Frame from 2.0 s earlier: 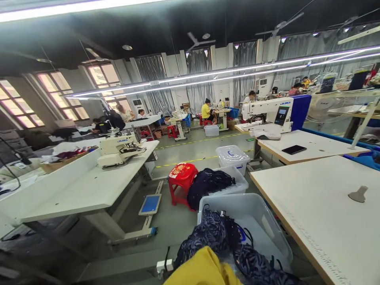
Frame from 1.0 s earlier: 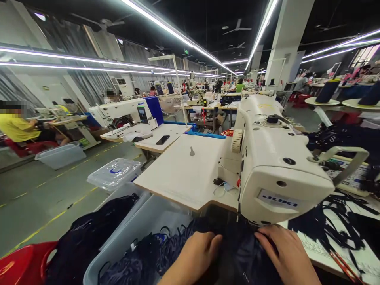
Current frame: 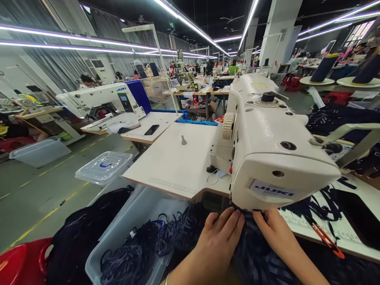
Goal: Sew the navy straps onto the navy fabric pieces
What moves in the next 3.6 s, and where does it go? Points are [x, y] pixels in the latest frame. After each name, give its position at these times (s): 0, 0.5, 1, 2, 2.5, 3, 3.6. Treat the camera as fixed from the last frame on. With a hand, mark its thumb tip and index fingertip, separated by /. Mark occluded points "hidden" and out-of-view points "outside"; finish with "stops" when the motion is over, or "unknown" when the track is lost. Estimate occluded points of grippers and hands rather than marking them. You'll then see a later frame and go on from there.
navy patterned fabric piece: [254, 253] [253, 253] [255, 241] [257, 253] [260, 255] stops
navy strap: hidden hidden [299, 197] [269, 222] [252, 216] stops
left hand: [237, 241]/[243, 218] [237, 238]/[243, 218] [235, 232]/[244, 218] [254, 280]/[246, 224] [244, 248]/[252, 233] [246, 246]/[254, 231] [250, 242]/[255, 227]
right hand: [254, 209]/[255, 214] [252, 208]/[253, 213] [296, 198]/[294, 200] [265, 209]/[261, 204] [255, 207]/[259, 206] [253, 207]/[257, 211] [251, 209]/[254, 212]

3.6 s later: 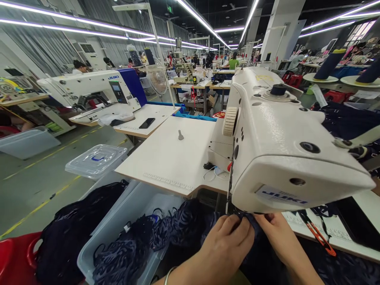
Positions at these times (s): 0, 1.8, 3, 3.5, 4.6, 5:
navy patterned fabric piece: [259, 255] [265, 249] [262, 250] [263, 252] [264, 247] [264, 249]
left hand: [247, 243]/[253, 228] [255, 236]/[251, 219] [255, 242]/[249, 219] stops
right hand: [249, 209]/[251, 211] [250, 186]/[247, 180] unknown

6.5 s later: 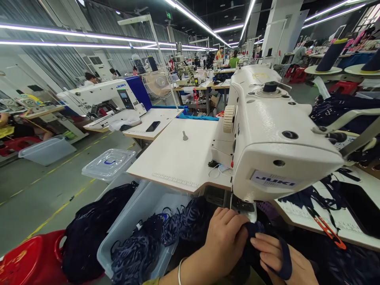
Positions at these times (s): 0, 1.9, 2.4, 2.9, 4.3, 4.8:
navy patterned fabric piece: [251, 257] hidden [256, 253] [256, 255] [264, 266] [265, 261]
navy strap: [283, 249] [181, 197] [257, 224] [256, 231] [255, 235] [256, 230]
left hand: [238, 224]/[249, 225] [181, 194]/[179, 192] [245, 233]/[259, 221] [251, 236]/[254, 233] [255, 250]/[246, 246] [251, 240]/[245, 235]

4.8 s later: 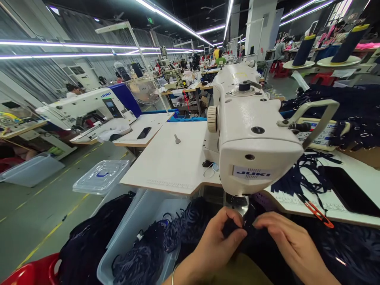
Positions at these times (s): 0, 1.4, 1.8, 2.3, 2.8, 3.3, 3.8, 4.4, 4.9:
navy patterned fabric piece: [258, 252] [255, 255] [244, 234] [253, 236] [253, 235] [258, 236] [258, 235] [259, 235] [251, 231]
navy strap: [248, 223] [259, 218] [239, 205] [240, 204] stops
left hand: [244, 233]/[239, 229] [248, 232]/[245, 231] [233, 219]/[224, 207] [238, 226]/[246, 217] [242, 228]/[247, 218] [241, 221]/[244, 209] [242, 222]/[242, 205] [243, 221]/[242, 204] [242, 218]/[239, 203]
right hand: [261, 225]/[253, 225] [250, 223]/[250, 223] [243, 208]/[245, 212] [245, 198]/[243, 192] [247, 196]/[245, 190] [245, 190]/[238, 185] [242, 185]/[236, 182] [241, 185]/[238, 189] [238, 183]/[235, 180]

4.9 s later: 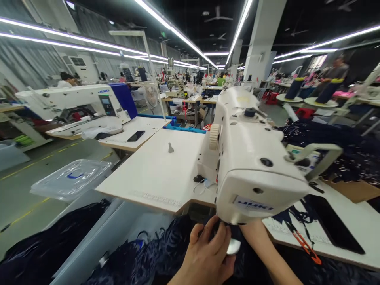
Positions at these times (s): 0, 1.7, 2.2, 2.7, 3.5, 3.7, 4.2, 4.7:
navy patterned fabric piece: [243, 265] [249, 254] [246, 274] [251, 269] [236, 273] [239, 271] [243, 268] [246, 267]
right hand: [232, 205]/[228, 201] [263, 242]/[247, 248] [254, 255]/[246, 267] [252, 245]/[241, 248] [235, 232]/[237, 236] [239, 223]/[240, 228] [239, 214]/[237, 218] [239, 214]/[232, 208]

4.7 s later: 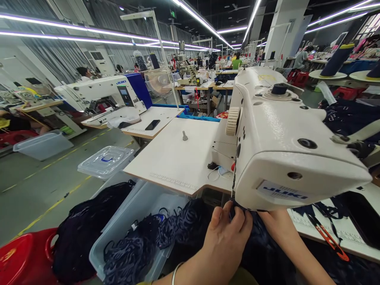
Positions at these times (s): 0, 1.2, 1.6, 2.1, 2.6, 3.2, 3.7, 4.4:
navy patterned fabric piece: [260, 249] [261, 249] [261, 251] [259, 242] [258, 242] [257, 243] [255, 237] [261, 236]
left hand: [241, 224]/[247, 212] [240, 222]/[245, 212] [241, 224]/[247, 212] [254, 246]/[249, 215] [249, 240]/[250, 219] [246, 233]/[250, 217] [241, 230]/[245, 215] [247, 238]/[249, 215]
right hand: [255, 201]/[247, 195] [255, 202]/[247, 201] [255, 202]/[246, 199] [257, 205]/[253, 206] [257, 206]/[259, 212] [256, 205]/[253, 208] [255, 203]/[252, 203] [261, 220]/[258, 225]

